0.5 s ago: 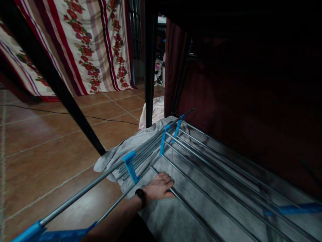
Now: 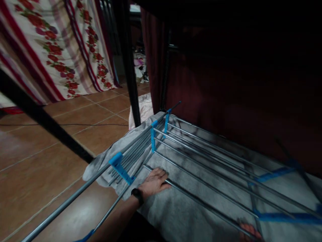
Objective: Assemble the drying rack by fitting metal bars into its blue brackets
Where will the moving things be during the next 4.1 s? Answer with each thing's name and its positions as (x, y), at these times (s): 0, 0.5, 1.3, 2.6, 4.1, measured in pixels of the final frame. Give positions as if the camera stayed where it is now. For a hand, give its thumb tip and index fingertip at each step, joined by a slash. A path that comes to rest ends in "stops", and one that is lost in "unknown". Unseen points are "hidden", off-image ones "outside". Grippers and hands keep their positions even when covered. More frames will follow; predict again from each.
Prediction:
loose grey metal bar: (194, 198) (182, 187) (182, 180) (177, 190) (178, 190)
left hand: (170, 186)/(167, 180) (168, 180)/(164, 176) (166, 178)/(164, 176) (167, 186)/(165, 181) (184, 169)/(183, 169)

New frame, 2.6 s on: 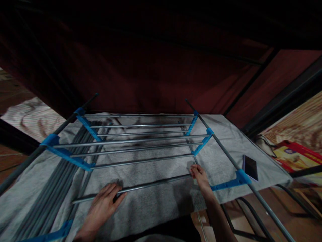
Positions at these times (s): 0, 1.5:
left hand: (124, 194)/(122, 190) (137, 164)/(137, 164)

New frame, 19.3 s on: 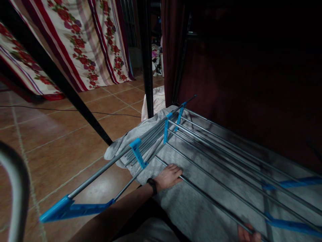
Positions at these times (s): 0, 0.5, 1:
loose grey metal bar: (204, 194) (198, 188) (193, 178)
left hand: (184, 182)/(181, 177) (181, 178)/(180, 176) (182, 175)/(180, 172)

